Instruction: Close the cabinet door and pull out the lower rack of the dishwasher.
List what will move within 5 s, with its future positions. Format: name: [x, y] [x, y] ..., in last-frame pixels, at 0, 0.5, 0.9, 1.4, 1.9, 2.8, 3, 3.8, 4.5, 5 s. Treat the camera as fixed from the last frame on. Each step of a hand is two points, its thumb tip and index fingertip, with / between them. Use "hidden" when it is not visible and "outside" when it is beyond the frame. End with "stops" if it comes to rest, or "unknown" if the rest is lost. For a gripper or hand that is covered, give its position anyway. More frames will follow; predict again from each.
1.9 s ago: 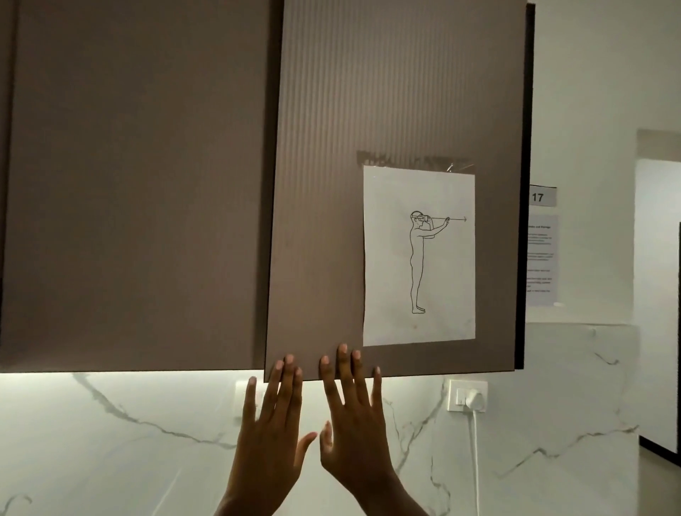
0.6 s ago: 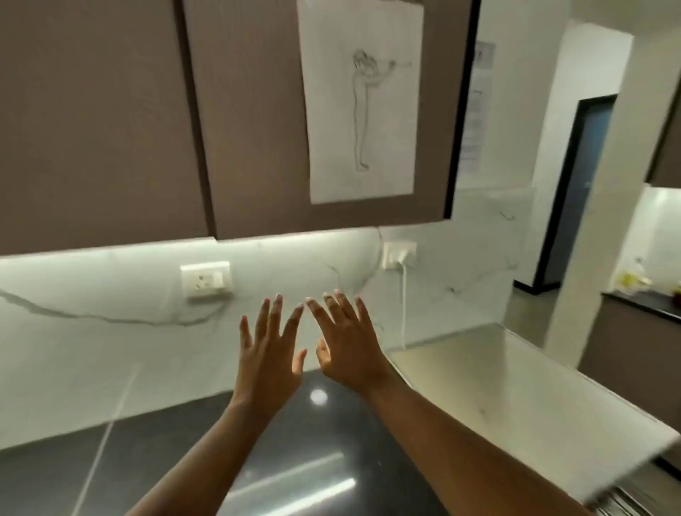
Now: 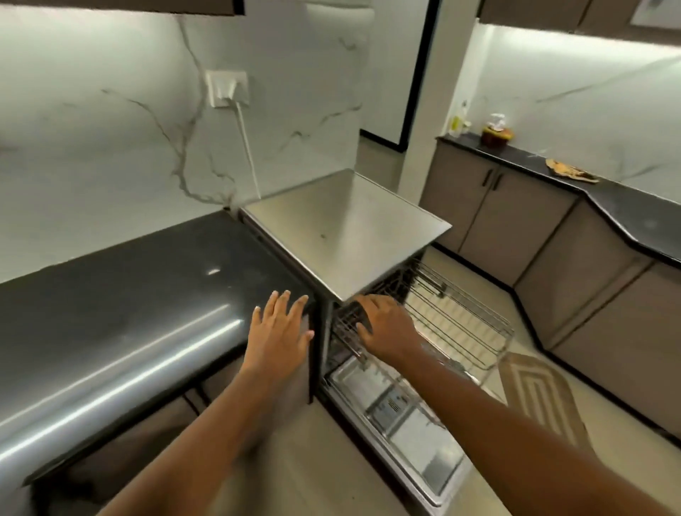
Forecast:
wire dishwasher rack with spray arm: [436, 325] [436, 325] [436, 325] [436, 325] [436, 325] [436, 325] [440, 333] [413, 310] [381, 291] [379, 291]
left hand: [313, 326]/[302, 290] [518, 404]/[496, 362] [536, 382]/[514, 350] [520, 376]/[497, 354] [518, 432]/[475, 412] [521, 435]/[473, 410] [514, 436]/[469, 412] [464, 396]/[431, 369] [405, 334]/[379, 311] [398, 327]/[369, 305]
right hand: [358, 324]/[356, 296] [554, 421]/[545, 384] [559, 404]/[550, 366] [559, 379]/[542, 351] [533, 378]/[508, 356] [528, 412]/[498, 376] [522, 410]/[495, 376] [476, 368]/[457, 335] [421, 320]/[408, 288] [411, 316]/[399, 285]

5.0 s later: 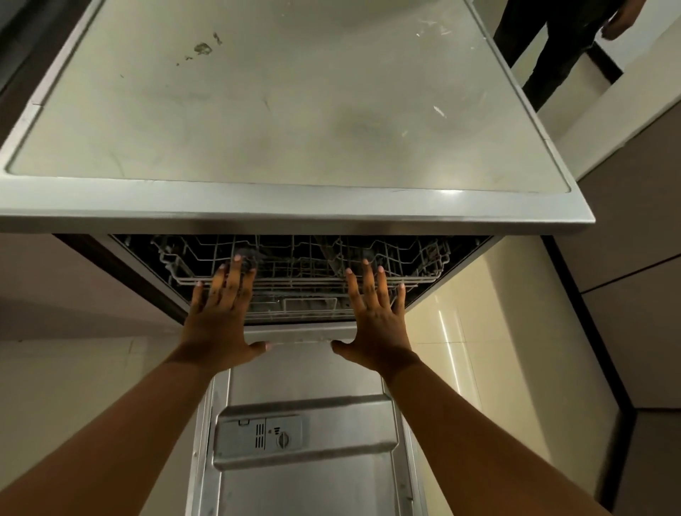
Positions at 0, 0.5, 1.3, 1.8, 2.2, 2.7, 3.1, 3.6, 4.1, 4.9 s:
wire dishwasher plate rack: [300, 304] [300, 304] [300, 304] [306, 290] [307, 296] [306, 370] [307, 417] [306, 428] [308, 425] [303, 411]
left hand: [274, 346]/[250, 268] [277, 345]/[249, 264] [290, 363]/[286, 341] [304, 334]/[297, 291] [307, 396]/[298, 343] outside/[295, 462] outside outside outside outside
right hand: [330, 344]/[352, 270] [326, 342]/[351, 269] [346, 347]/[345, 319] [325, 336]/[325, 292] [326, 395]/[327, 342] outside/[334, 454] outside outside outside outside

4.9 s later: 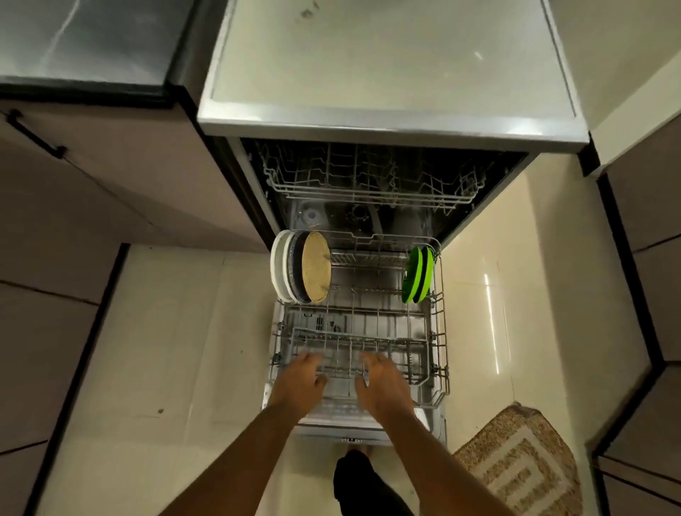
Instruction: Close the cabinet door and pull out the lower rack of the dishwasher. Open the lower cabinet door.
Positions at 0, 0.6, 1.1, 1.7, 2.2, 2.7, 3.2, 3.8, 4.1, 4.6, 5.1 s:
brown cabinet door with black handle: [165, 181] [165, 181] [165, 181] [165, 181] [165, 181] [164, 173] [128, 183] [141, 222] [164, 235] [187, 231] [188, 227]
left hand: [327, 373]/[324, 353] [138, 371]/[134, 343] outside outside outside outside outside outside [20, 324]/[66, 294] [108, 319]/[138, 309] [122, 238]/[141, 219]
right hand: [357, 373]/[360, 350] [198, 337]/[202, 303] outside outside outside/[1, 122] [6, 150]/[36, 127] outside/[7, 178] outside/[30, 246] [47, 319]/[98, 281] [118, 319]/[152, 291] [190, 305]/[195, 287]

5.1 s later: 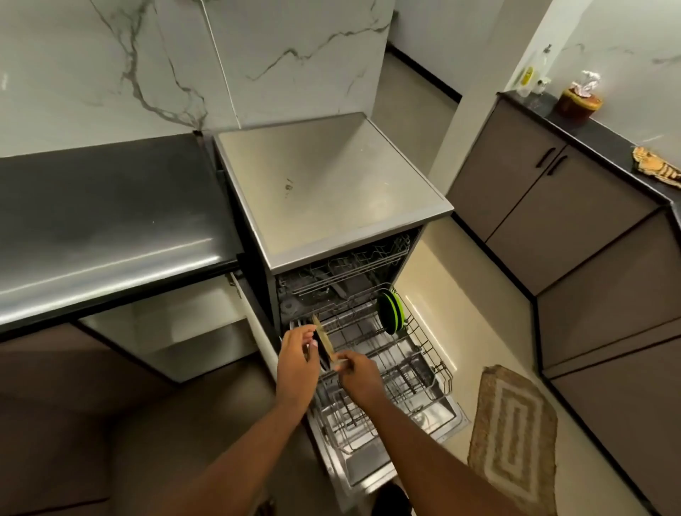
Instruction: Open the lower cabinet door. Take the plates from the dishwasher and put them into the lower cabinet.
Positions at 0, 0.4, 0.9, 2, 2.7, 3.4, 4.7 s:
tan speckled plate: [323, 337] [323, 337] [323, 337] [343, 399] [343, 405] [355, 404] hidden
dark grey speckled plate: [314, 340] [314, 340] [314, 340] [314, 340] [314, 338] [361, 367] [344, 407]
left hand: [313, 340]/[315, 327] [369, 338]/[365, 327] [344, 355]/[333, 349] [322, 413]/[320, 411] [318, 416]/[320, 413] [322, 394]/[330, 392] [313, 408]/[321, 408]
right hand: [342, 367]/[333, 359] [389, 338]/[383, 333] [370, 343]/[365, 338] [353, 343]/[350, 341] [320, 344]/[319, 345] [366, 386]/[362, 383] [312, 348]/[315, 344]

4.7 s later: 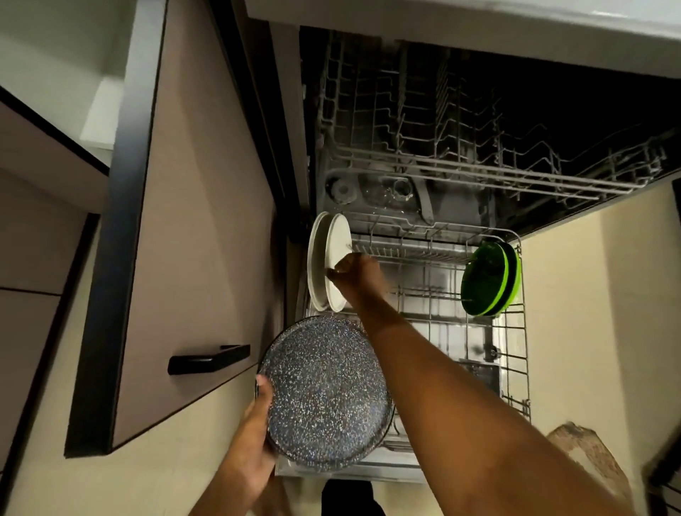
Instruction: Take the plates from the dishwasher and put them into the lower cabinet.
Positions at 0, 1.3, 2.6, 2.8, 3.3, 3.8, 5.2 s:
white speckled plate: [338, 261] [339, 405] [316, 430] [323, 423] hidden hidden hidden
white speckled plate: [318, 261] [318, 261] [340, 268] [350, 308] [342, 462] [336, 504] [435, 397]
left hand: [266, 376]/[287, 375] [281, 390]/[309, 393] [254, 406]/[280, 403] [262, 400]/[288, 399] [269, 427]/[305, 442] [246, 454]/[295, 465] [377, 355]/[393, 359]
right hand: [327, 273]/[336, 269] [305, 509]/[307, 491] [361, 278]/[362, 275] [376, 350]/[371, 321] outside [431, 455]/[460, 417] [522, 363]/[508, 344]

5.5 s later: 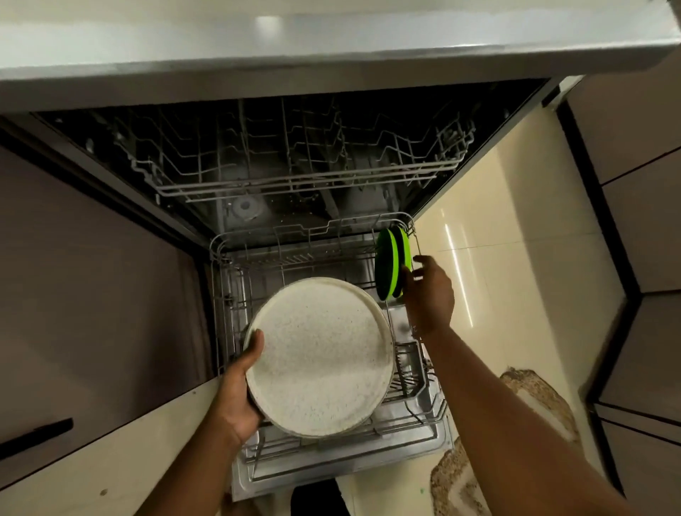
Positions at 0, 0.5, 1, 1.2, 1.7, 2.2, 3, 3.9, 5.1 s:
white speckled plate: [319, 356] [317, 337] [300, 339] [298, 343] [304, 364] [312, 353] [315, 340] [282, 401] hidden
green leaf-pattern plate: [386, 264] [385, 264] [414, 265] [424, 276] [338, 351] [335, 341] [322, 332] [244, 377] hidden
green leaf-pattern plate: [403, 253] [403, 253] [403, 253] [403, 253] [403, 253] [403, 253] [404, 261] [312, 394] hidden
left hand: [263, 337]/[283, 334] [263, 318]/[283, 319] [244, 324]/[265, 321] [243, 327]/[263, 323] [258, 339]/[279, 332] [263, 337]/[282, 327] [264, 325]/[287, 318] [219, 375]/[255, 368] unknown
right hand: [403, 267]/[412, 261] [397, 262]/[398, 262] [462, 263]/[466, 247] [483, 295]/[489, 275] [388, 352]/[401, 331] [371, 341]/[384, 314] [412, 274]/[414, 275] [362, 405]/[376, 375] unknown

